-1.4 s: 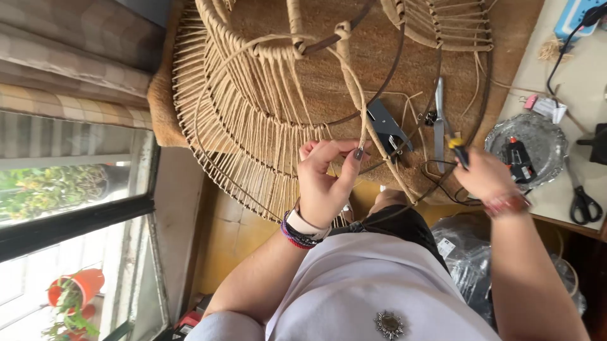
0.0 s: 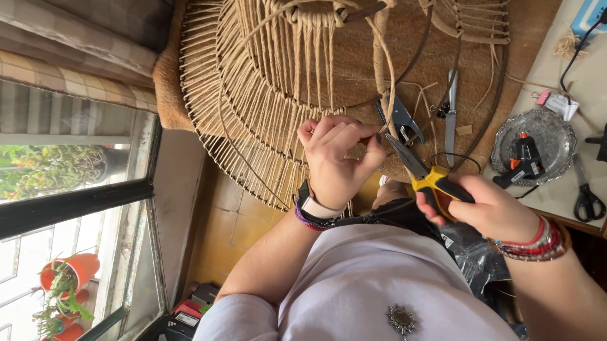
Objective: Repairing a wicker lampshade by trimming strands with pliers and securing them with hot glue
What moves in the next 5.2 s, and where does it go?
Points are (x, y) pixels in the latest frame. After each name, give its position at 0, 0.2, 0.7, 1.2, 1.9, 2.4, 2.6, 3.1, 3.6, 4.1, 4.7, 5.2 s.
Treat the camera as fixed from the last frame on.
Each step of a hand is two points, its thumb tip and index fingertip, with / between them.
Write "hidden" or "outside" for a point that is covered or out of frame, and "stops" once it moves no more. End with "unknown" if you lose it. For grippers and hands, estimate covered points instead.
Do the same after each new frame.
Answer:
yellow and black needle-nose pliers: (429, 179) (427, 175) (453, 167) (453, 107) stops
slim black tweezer-like tool: hidden hidden hidden hidden (455, 144) (430, 143) (431, 143) (424, 149) (421, 151) (401, 132) (390, 125) (391, 122)
loose tan wicker strand: (389, 71) (386, 70) (382, 71) (383, 72) (383, 72) (383, 66) (385, 60) (387, 60) (387, 58) (387, 55) (383, 50) (381, 50)
left hand: (376, 136)/(380, 134) (374, 139)/(378, 133) (374, 138)/(379, 134) (388, 136)/(395, 131) (391, 137)/(389, 119) (385, 137)/(382, 124) (381, 134)/(380, 125) (382, 132)/(381, 124) (380, 132)/(381, 124) (366, 125)/(374, 118) (361, 124)/(369, 120) (364, 123)/(369, 117)
right hand: (438, 201)/(422, 210) (441, 197)/(420, 192) (465, 192)/(464, 162) (435, 136)/(454, 118) (473, 167)/(475, 166) (440, 184)/(423, 142) (437, 159)/(420, 158) (434, 160)/(429, 143) (430, 160)/(422, 141) (429, 154)/(412, 135) (422, 150)/(403, 134) (426, 144)/(409, 130)

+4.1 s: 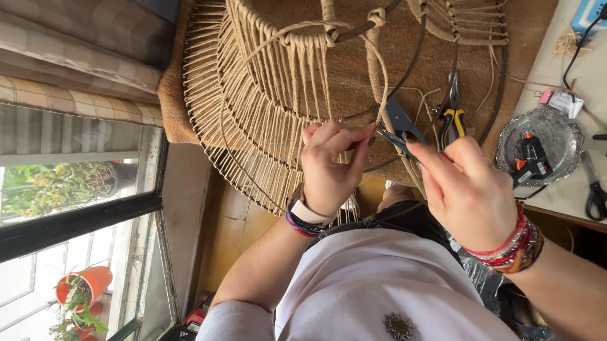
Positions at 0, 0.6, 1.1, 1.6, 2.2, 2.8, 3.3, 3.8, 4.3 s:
slim black tweezer-like tool: (400, 144) (391, 137) (392, 133) (390, 133) (410, 142) (404, 139) (407, 150) (404, 149) (397, 142)
loose tan wicker strand: (383, 68) (379, 64) (377, 64) (373, 64) (369, 63) (372, 64) (374, 65) (374, 65) (379, 66)
right hand: (430, 163)/(413, 145) (423, 159)/(404, 144) (427, 152)/(409, 140) (423, 148)/(405, 137) (421, 146)/(402, 132) (432, 152)/(416, 137) (432, 163)/(420, 151) (429, 162)/(417, 149) (429, 159)/(412, 148)

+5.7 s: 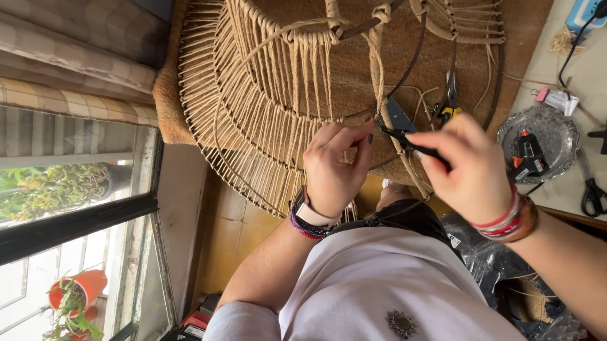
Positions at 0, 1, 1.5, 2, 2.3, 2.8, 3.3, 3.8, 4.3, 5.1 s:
slim black tweezer-like tool: (413, 144) (405, 144) (404, 147) (403, 147) (397, 145) (381, 136) (380, 138) (387, 135) (471, 134) (444, 106)
loose tan wicker strand: (379, 64) (376, 62) (377, 63) (378, 62) (377, 63) (376, 63) (374, 63) (375, 65) (376, 71) (370, 74)
left hand: (364, 137)/(372, 127) (360, 139)/(367, 129) (362, 138)/(367, 129) (359, 141)/(366, 128) (359, 141)/(365, 130) (357, 141)/(366, 131) (358, 144)/(365, 132) (360, 142)/(365, 133) (367, 136)/(365, 136) (377, 145)/(377, 143)
right hand: (430, 148)/(412, 137) (430, 149)/(409, 136) (420, 157)/(407, 141) (420, 155)/(407, 139) (422, 149)/(406, 137) (419, 152)/(404, 139) (428, 147)/(402, 143) (428, 149)/(402, 144) (458, 157)/(451, 143) (400, 152)/(410, 124)

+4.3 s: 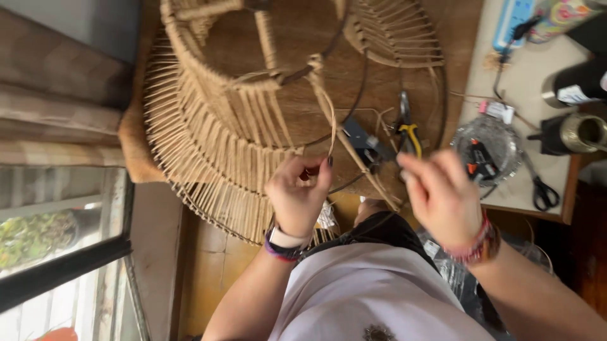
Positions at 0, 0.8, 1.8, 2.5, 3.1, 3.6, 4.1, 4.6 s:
dark gray plier stapler: (360, 140) (360, 140) (434, 168) (401, 166) (342, 163) (332, 162) stops
slim black tweezer-like tool: (396, 161) (396, 126) (368, 126) (368, 126) hidden hidden hidden hidden
loose tan wicker strand: (327, 102) (321, 105) (322, 88) (326, 88) (339, 98) (352, 89) stops
left hand: (325, 162)/(324, 162) (335, 170)/(334, 168) (376, 197)/(380, 184) (342, 171)/(321, 139) (297, 169)/(304, 170) (296, 165)/(297, 168) (302, 165)/(302, 168) (305, 165)/(309, 166)
right hand: (410, 173)/(402, 161) (368, 169)/(373, 143) (429, 200)/(450, 172) (385, 198)/(374, 184) (360, 174)/(359, 146) (355, 170)/(365, 149) (353, 166)/(366, 145) (361, 167)/(360, 138)

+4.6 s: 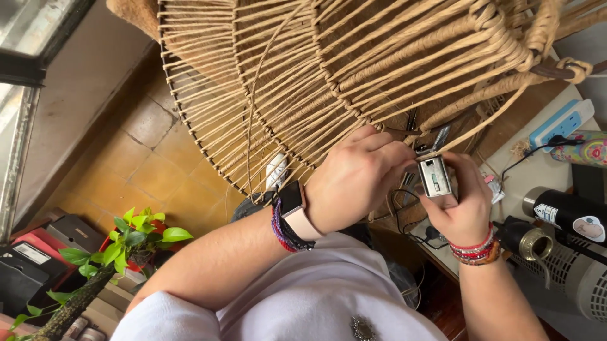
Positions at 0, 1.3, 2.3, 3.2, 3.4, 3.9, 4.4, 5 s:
dark gray plier stapler: (435, 177) (431, 153) (389, 95) stops
yellow and black needle-nose pliers: (438, 142) (438, 142) (428, 154) (527, 216) (485, 225) (479, 236) (484, 243) (484, 243)
loose tan wicker strand: (493, 116) (449, 101) (433, 102) (451, 94) (450, 99) (455, 98) (452, 102) (463, 98)
left hand: (413, 164)/(408, 164) (452, 179)/(455, 168) (463, 184)/(466, 176) (453, 185)/(447, 183) (451, 181)/(444, 185) (457, 182)/(453, 188) (458, 183)/(454, 192) (461, 181)/(450, 182)
right hand: (421, 186)/(443, 159) (410, 181)/(445, 157) (402, 168)/(429, 165) (479, 222)/(491, 198) (443, 237)/(449, 199) (442, 254)/(467, 213) (438, 257)/(461, 216) (440, 245)/(453, 211)

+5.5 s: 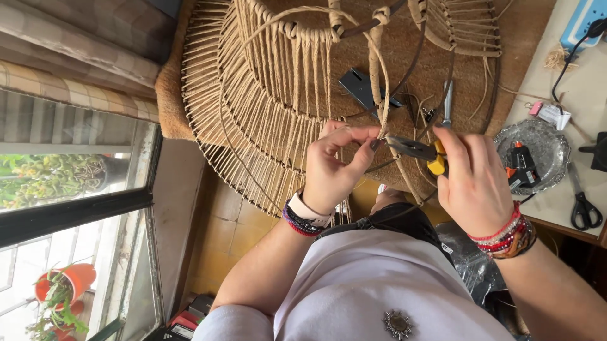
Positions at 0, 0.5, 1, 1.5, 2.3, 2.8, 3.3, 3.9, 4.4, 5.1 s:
dark gray plier stapler: (365, 91) (365, 91) (365, 91) (365, 91) (366, 82) (428, 112) (388, 148) (386, 147) (393, 146) (452, 125)
yellow and black needle-nose pliers: (432, 155) (422, 164) (442, 185) (454, 109) (436, 106) stops
left hand: (369, 144)/(378, 134) (366, 146)/(374, 135) (371, 148)/(375, 136) (381, 142)/(382, 133) (352, 142)/(356, 138) (337, 139)/(345, 141) (335, 141)/(338, 142) (335, 140)/(338, 141) (336, 138)/(339, 139) (349, 144)/(348, 126)
right hand: (453, 171)/(439, 128) (429, 176)/(416, 159) (455, 202)/(439, 178) (440, 132)/(457, 115) (384, 113)/(397, 102) (441, 127)/(444, 94) (383, 159)/(385, 139) (379, 154)/(383, 139) (396, 150)/(397, 146) (440, 161)/(444, 146)

